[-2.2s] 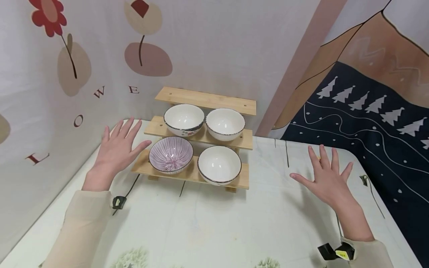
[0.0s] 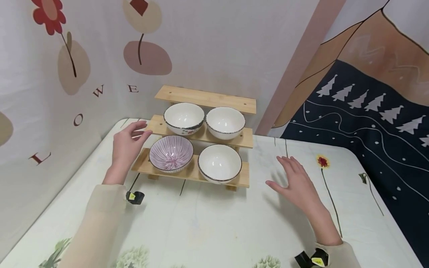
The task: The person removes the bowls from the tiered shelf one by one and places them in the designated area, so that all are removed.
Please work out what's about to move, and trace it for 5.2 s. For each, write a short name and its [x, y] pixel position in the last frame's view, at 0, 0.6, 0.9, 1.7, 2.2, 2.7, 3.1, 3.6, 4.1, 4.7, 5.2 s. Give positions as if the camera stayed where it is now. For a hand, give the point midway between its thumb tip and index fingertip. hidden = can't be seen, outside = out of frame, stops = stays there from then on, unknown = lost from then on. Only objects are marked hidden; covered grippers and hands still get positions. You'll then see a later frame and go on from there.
right hand: [267, 170] [259, 169] [258, 167] [244, 162] [233, 163] [226, 167] [223, 167] [221, 165] stops

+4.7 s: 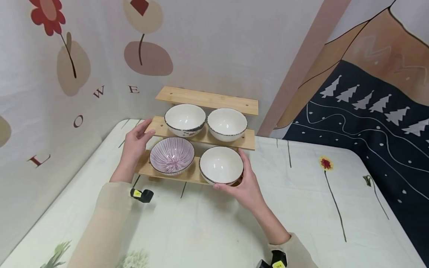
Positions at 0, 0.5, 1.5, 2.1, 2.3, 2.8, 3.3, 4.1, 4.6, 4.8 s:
white bowl with dark rim: [221, 166] [222, 166] [230, 166] [239, 166] [240, 165] [247, 164] [254, 162] [263, 158] [267, 156] [268, 156]
right hand: [221, 166] [222, 166] [231, 168] [240, 167] [242, 166] [249, 165] [256, 164] [265, 160] [269, 158] [270, 157]

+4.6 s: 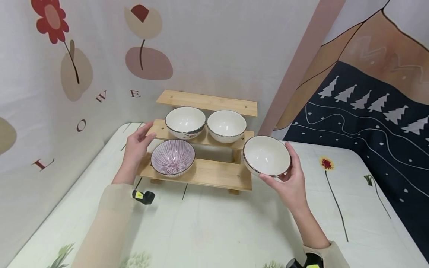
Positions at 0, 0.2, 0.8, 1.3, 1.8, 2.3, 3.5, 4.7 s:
white bowl with dark rim: [266, 156] [268, 156] [273, 154] [278, 152] [280, 150] [281, 148] [277, 147] [273, 151]
right hand: [268, 159] [269, 158] [276, 156] [279, 154] [282, 151] [283, 150] [279, 148] [274, 151]

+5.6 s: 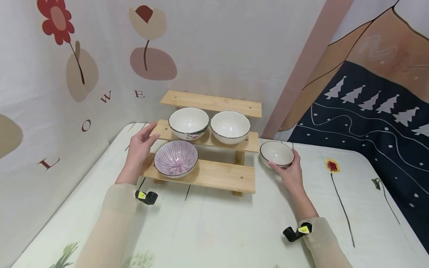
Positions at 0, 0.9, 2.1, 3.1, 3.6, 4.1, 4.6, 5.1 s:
right hand: [277, 156] [278, 158] [282, 160] [285, 163] [287, 165] [287, 164] [285, 164] [280, 164]

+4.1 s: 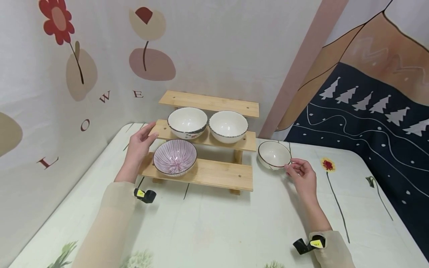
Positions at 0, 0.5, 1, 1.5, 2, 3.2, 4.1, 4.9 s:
right hand: [283, 163] [282, 163] [277, 163] [271, 163] [264, 164] [245, 165] [229, 167] [218, 167]

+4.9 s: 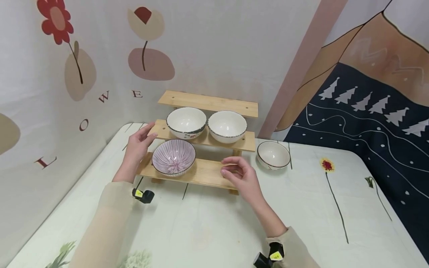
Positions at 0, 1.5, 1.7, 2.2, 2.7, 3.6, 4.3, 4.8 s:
right hand: [217, 167] [193, 163] [191, 162] [186, 161] [181, 158] [176, 156] stops

